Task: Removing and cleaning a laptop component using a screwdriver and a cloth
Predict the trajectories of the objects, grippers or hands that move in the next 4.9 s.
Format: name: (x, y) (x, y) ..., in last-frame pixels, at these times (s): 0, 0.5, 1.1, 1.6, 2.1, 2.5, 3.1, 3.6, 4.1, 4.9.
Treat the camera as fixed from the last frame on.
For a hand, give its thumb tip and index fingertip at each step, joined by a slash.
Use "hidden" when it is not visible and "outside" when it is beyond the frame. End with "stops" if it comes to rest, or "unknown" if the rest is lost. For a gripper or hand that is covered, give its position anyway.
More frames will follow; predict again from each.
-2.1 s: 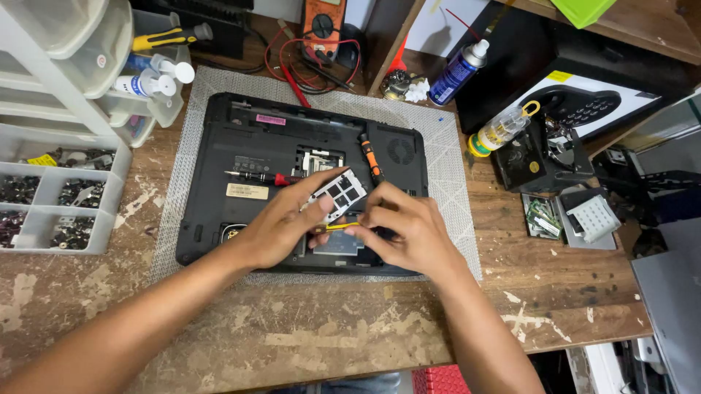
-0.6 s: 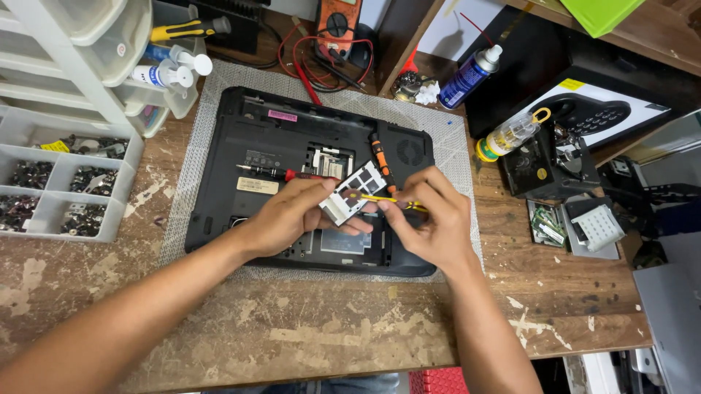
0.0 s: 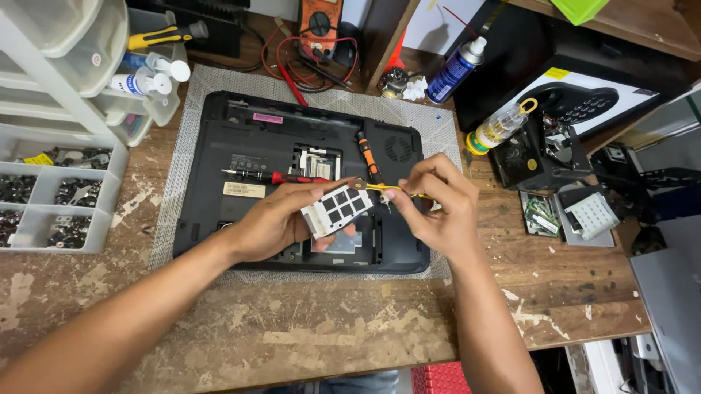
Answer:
silver metal drive caddy with black squares: (337, 209) (335, 218) (334, 221) (332, 215) (330, 223) (329, 204) (331, 217) (330, 217) (330, 218) (322, 210)
small yellow-handled brush: (394, 189) (374, 201) (364, 206) (370, 203) (363, 203) (372, 196) (369, 198) (372, 193) (379, 189) (385, 194)
left hand: (318, 192)/(355, 182) (324, 188)/(361, 210) (325, 183)/(346, 226) (330, 217)/(331, 227) (333, 219)/(338, 218) (330, 206)/(334, 193) (340, 208)/(351, 219) (341, 207)/(334, 233) (339, 208)/(333, 231) (327, 201)/(342, 212)
right hand: (389, 184)/(403, 195) (373, 199)/(386, 208) (358, 204)/(373, 213) (363, 200)/(380, 208) (357, 199)/(373, 208) (367, 193)/(385, 203) (361, 195)/(380, 203) (365, 187)/(381, 201) (374, 183)/(390, 200) (376, 190)/(395, 200)

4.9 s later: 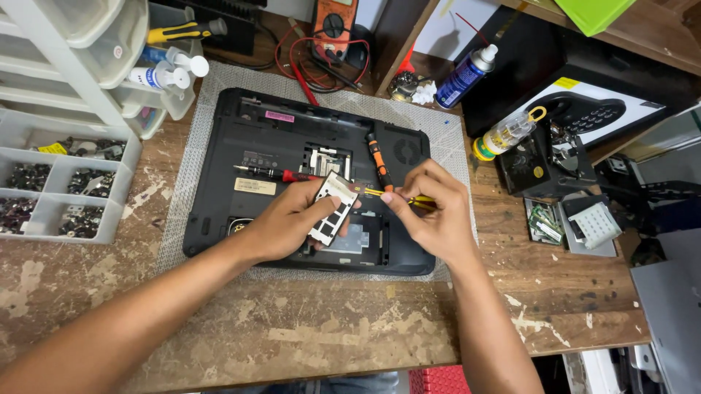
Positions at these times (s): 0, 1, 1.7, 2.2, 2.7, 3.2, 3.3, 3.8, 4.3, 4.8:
small yellow-handled brush: (394, 196) (397, 192) (379, 202) (377, 207) (358, 220) (368, 212) (372, 207) (386, 201) (377, 210) (372, 213)
left hand: (337, 201)/(352, 212) (340, 214)/(341, 233) (347, 242)/(366, 192) (347, 245)/(364, 190) (359, 257)/(372, 208) (355, 250)/(348, 227) (357, 250)/(349, 227) (351, 241)/(360, 189) (353, 257)/(364, 197) (357, 270)/(367, 217)
right hand: (385, 191)/(404, 202) (390, 186)/(406, 199) (374, 197)/(392, 211) (372, 205)/(391, 214) (356, 217)/(373, 228) (363, 209)/(380, 218) (368, 205)/(384, 215) (382, 194)/(399, 208) (371, 206)/(387, 214) (367, 209)/(383, 217)

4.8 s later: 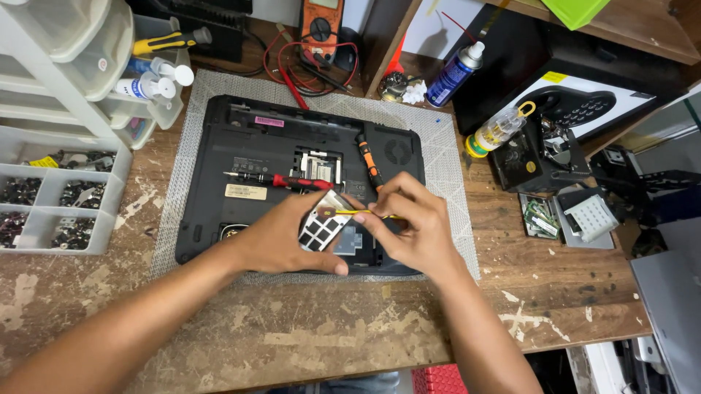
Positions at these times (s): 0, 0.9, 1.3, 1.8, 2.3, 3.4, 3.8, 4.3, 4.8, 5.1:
silver metal drive caddy with black squares: (324, 223) (323, 217) (321, 209) (320, 208) (328, 220) (318, 204) (318, 204) (319, 207) stops
small yellow-handled brush: (364, 213) (370, 206) (384, 202) (386, 203) (372, 201) (379, 199) (381, 202) (376, 202) (361, 221) (363, 207)
left hand: (348, 271)/(359, 218) (350, 264)/(356, 215) (343, 256)/(350, 211) (344, 240)/(356, 196) (342, 242)/(343, 236) (337, 223)/(336, 217) (339, 230)/(351, 194) (339, 263)/(346, 190) (344, 266)/(348, 186) (342, 272)/(351, 193)
right hand: (358, 210)/(374, 218) (365, 201)/(380, 211) (378, 195)/(397, 207) (381, 196)/(399, 209) (364, 198)/(381, 208) (372, 193)/(391, 208) (374, 198)/(392, 209) (369, 201)/(390, 211) (358, 219)/(377, 224) (360, 203)/(375, 214)

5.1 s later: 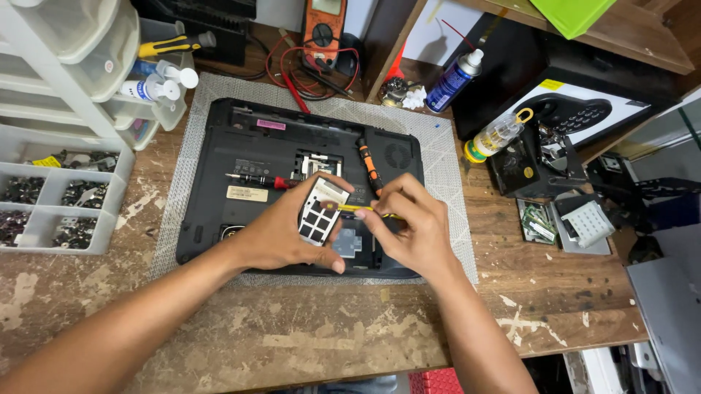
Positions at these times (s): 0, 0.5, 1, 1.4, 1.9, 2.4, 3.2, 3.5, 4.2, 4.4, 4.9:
silver metal drive caddy with black squares: (322, 213) (325, 220) (326, 216) (330, 219) (326, 214) (321, 209) (315, 204) (319, 209) (317, 209) (315, 206) (309, 198)
small yellow-handled brush: (364, 210) (359, 215) (360, 210) (371, 203) (354, 231) (355, 236) (369, 226) (368, 213) (351, 231) (357, 232) (366, 220)
left hand: (343, 274)/(352, 196) (343, 279)/(357, 204) (341, 287)/(356, 181) (340, 276)/(354, 191) (340, 268)/(347, 190) (344, 262)/(339, 180) (339, 253)/(328, 175) (341, 263)/(337, 183) (342, 260)/(333, 180) (342, 256)/(331, 176) (342, 240)/(316, 166)
right hand: (360, 206)/(376, 217) (352, 212)/(370, 223) (359, 207)/(374, 219) (367, 199)/(383, 209) (350, 229)/(371, 236) (353, 231)/(372, 237) (367, 227)/(385, 230) (365, 212)/(379, 217) (348, 232)/(367, 237) (357, 232)/(369, 235) (363, 220)/(383, 225)

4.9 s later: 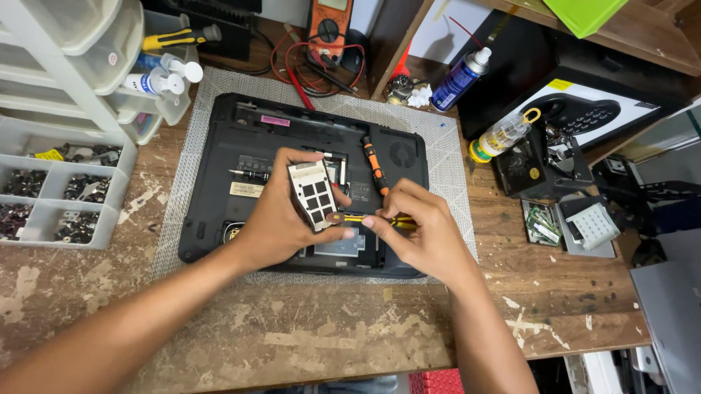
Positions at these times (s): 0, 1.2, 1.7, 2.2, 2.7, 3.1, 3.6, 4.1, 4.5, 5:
silver metal drive caddy with black squares: (313, 196) (332, 232) (328, 221) (322, 208) (323, 213) (329, 226) (329, 224) (324, 215) (320, 208) (316, 206)
small yellow-handled brush: (371, 219) (360, 213) (375, 208) (368, 229) (368, 233) (371, 215) (366, 225) (353, 235) (370, 230) (355, 241)
left hand: (346, 239)/(321, 163) (346, 282)/(355, 206) (345, 277)/(350, 200) (346, 265)/(339, 182) (347, 272)/(342, 187) (348, 289)/(352, 209) (346, 283)/(350, 200) (342, 272)/(338, 184) (346, 266)/(335, 178) (348, 261)/(329, 176)
right hand: (368, 219)/(388, 224) (358, 209)/(379, 225) (372, 206)/(391, 218) (368, 229)/(389, 236) (365, 235)/(386, 241) (367, 215)/(387, 223) (362, 226)/(383, 233) (351, 235)/(369, 242) (368, 230)/(391, 238) (351, 240)/(374, 248)

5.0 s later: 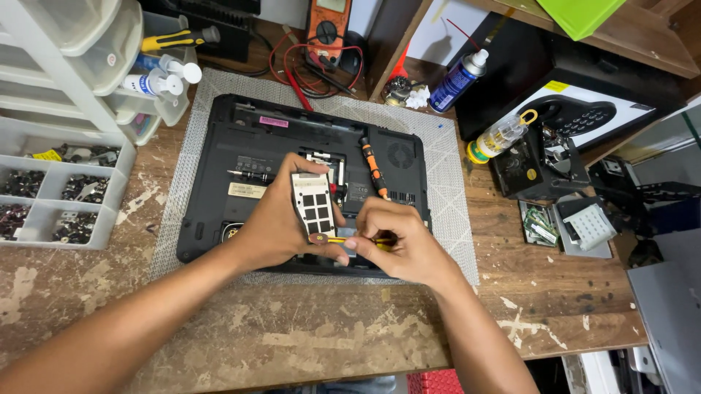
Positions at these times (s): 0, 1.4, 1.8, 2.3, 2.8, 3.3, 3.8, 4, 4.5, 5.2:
silver metal drive caddy with black squares: (313, 206) (323, 219) (326, 218) (327, 220) (330, 234) (333, 232) (330, 224) (324, 215) (316, 207) (317, 213)
small yellow-handled brush: (352, 241) (369, 208) (379, 206) (380, 205) (367, 207) (364, 216) (368, 206) (358, 228) (360, 227) (345, 225)
left hand: (345, 261)/(326, 176) (342, 282)/(352, 197) (342, 278)/(352, 196) (340, 277)/(356, 197) (332, 295)/(356, 221) (340, 287)/(362, 210) (343, 274)/(356, 197) (338, 271)/(345, 190) (334, 253)/(330, 173) (334, 266)/(330, 181)
right hand: (348, 239)/(371, 248) (368, 208)/(385, 219) (372, 202)/(391, 215) (373, 200)/(392, 213) (361, 204)/(375, 214) (356, 214)/(375, 223) (365, 205)/(384, 219) (356, 228)/(374, 238) (358, 228)/(377, 237) (339, 223)/(360, 235)

